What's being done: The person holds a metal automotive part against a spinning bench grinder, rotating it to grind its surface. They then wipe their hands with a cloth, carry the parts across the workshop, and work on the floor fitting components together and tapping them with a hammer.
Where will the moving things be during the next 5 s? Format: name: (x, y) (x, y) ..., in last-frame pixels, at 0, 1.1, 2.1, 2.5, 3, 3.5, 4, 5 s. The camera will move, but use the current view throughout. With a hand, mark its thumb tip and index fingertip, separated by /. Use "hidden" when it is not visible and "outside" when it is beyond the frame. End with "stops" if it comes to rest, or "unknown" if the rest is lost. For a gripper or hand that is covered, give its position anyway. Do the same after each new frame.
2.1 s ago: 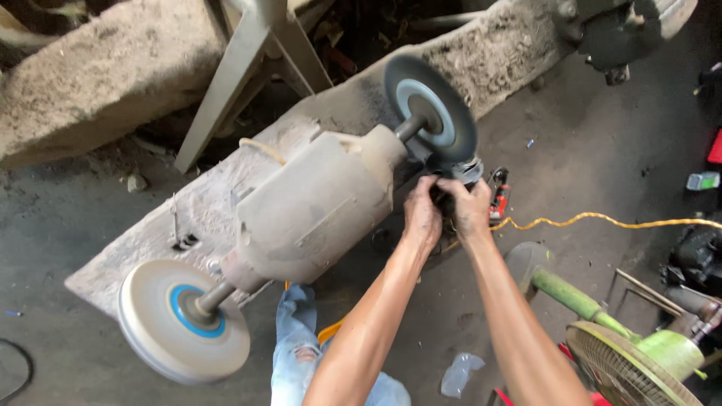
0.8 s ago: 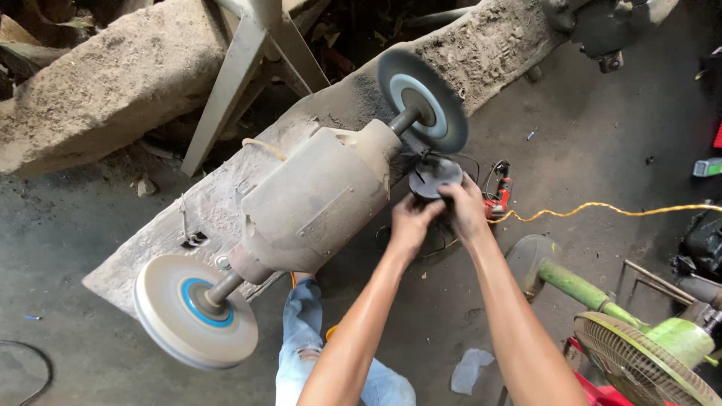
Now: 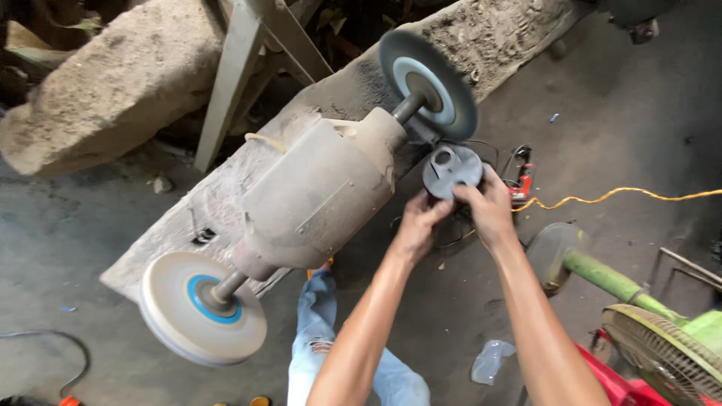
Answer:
crankshaft half with holed disc: (452, 173) (394, 244) (507, 336) outside outside outside outside outside
crankshaft half with geared shaft: (401, 228) (401, 228) (530, 361) outside outside outside outside outside
left hand: (457, 202)/(451, 187) (400, 225)/(377, 228) (519, 324)/(503, 325) outside outside outside outside outside
right hand: (448, 189)/(460, 169) (437, 270)/(444, 260) (538, 360)/(521, 352) outside outside outside outside outside

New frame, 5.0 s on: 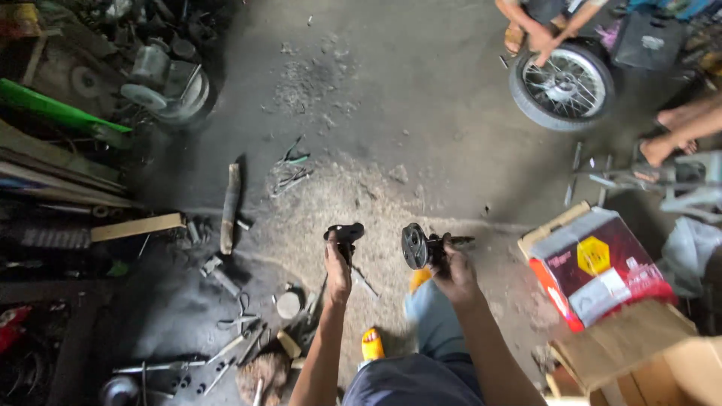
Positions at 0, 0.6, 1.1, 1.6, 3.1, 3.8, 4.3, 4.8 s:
crankshaft half with holed disc: (345, 238) (333, 53) outside outside outside outside stops
crankshaft half with geared shaft: (425, 246) (437, 2) outside outside outside outside stops
left hand: (331, 225)/(345, 235) (323, 28)/(331, 42) outside outside outside outside outside outside
right hand: (448, 236)/(438, 238) outside/(449, 6) outside outside outside outside outside outside

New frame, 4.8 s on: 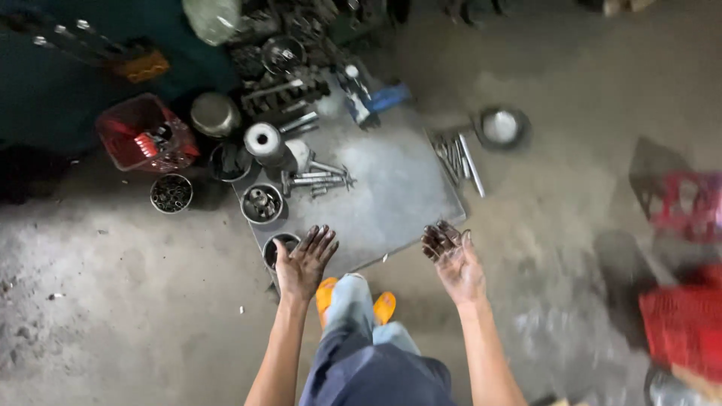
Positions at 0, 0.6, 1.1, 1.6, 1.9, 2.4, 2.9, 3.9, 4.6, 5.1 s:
dark gray cloth: (230, 160) (230, 160) (227, 155) (225, 150) (223, 147) (257, 147) (289, 183) (290, 155) (301, 169) (292, 173)
left hand: (273, 238)/(315, 229) (265, 168)/(296, 149) (307, 203)/(319, 190) (303, 191)/(307, 183) (293, 208)/(292, 201) (267, 188)/(258, 170) (280, 190)/(281, 189) (296, 203)/(294, 174) (301, 186)/(303, 165) (303, 174)/(290, 175)
right hand: (469, 232)/(447, 226) (403, 99)/(387, 109) (352, 151)/(357, 154) (281, 162)/(277, 163) (232, 149)/(231, 145) unknown

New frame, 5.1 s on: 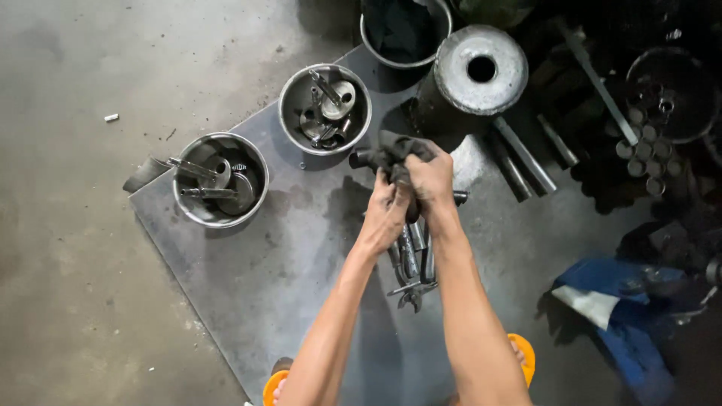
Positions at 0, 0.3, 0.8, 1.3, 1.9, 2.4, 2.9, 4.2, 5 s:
dark gray cloth: (404, 164) (431, 161) (429, 156) (428, 160) (427, 161) (386, 193) (398, 134) (373, 164) (359, 167)
left hand: (408, 183)/(399, 156) (345, 161)/(391, 129) (328, 163)/(357, 131) (339, 167)/(345, 132) (305, 163)/(364, 126) (384, 204)/(394, 197) (395, 164)/(334, 138) (394, 163)/(378, 160) (371, 171)/(367, 170)
right hand: (406, 157)/(405, 145) (425, 141)/(450, 133) (429, 138)/(444, 138) (430, 143)/(438, 135) (425, 138)/(444, 131) (388, 176)/(391, 155) (426, 143)/(418, 134) (388, 157)/(410, 121) (365, 163)/(381, 130)

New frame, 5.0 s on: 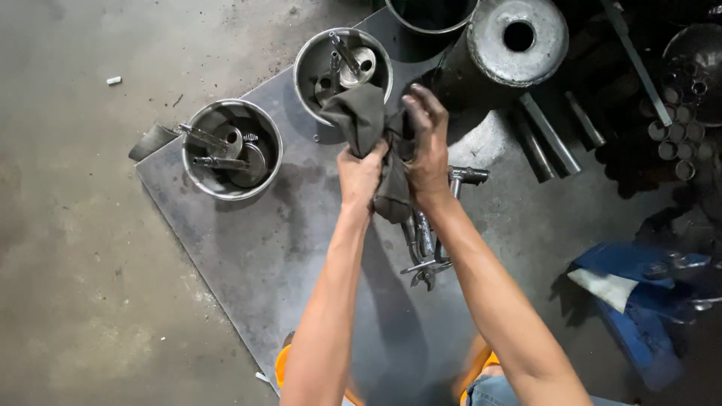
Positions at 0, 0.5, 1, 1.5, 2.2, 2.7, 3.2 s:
dark gray cloth: (373, 138) (338, 140) (353, 133) (312, 124) (367, 127) (316, 133) (360, 119)
left hand: (386, 143)/(381, 142) (336, 115)/(341, 130) (353, 133)/(343, 131) (298, 94)/(296, 100) (379, 118)/(367, 126) (330, 121)/(312, 126) (362, 132)/(343, 123)
right hand: (382, 132)/(402, 96) (374, 143)/(386, 101) (375, 189)/(354, 137) (400, 160)/(373, 138) (432, 128)/(429, 80) (387, 217)/(360, 140) (423, 164)/(408, 93)

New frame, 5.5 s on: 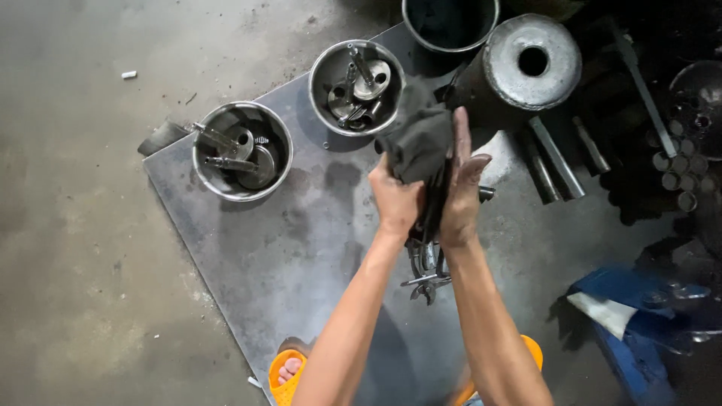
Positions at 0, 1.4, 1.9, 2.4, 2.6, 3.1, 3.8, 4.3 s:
dark gray cloth: (417, 141) (360, 132) (367, 129) (372, 131) (374, 133) (376, 224) stops
left hand: (421, 162)/(411, 149) (352, 123)/(348, 118) (365, 119)/(359, 118) (370, 117)/(361, 118) (384, 108)/(369, 122) (493, 177)/(498, 146) (522, 195)/(521, 178) (370, 150)/(365, 143)
right hand: (492, 157)/(461, 112) (423, 163)/(448, 106) (423, 161)/(456, 103) (425, 152)/(458, 104) (443, 140)/(472, 106) (554, 165)/(613, 109) (558, 191)/(652, 139) (420, 170)/(435, 144)

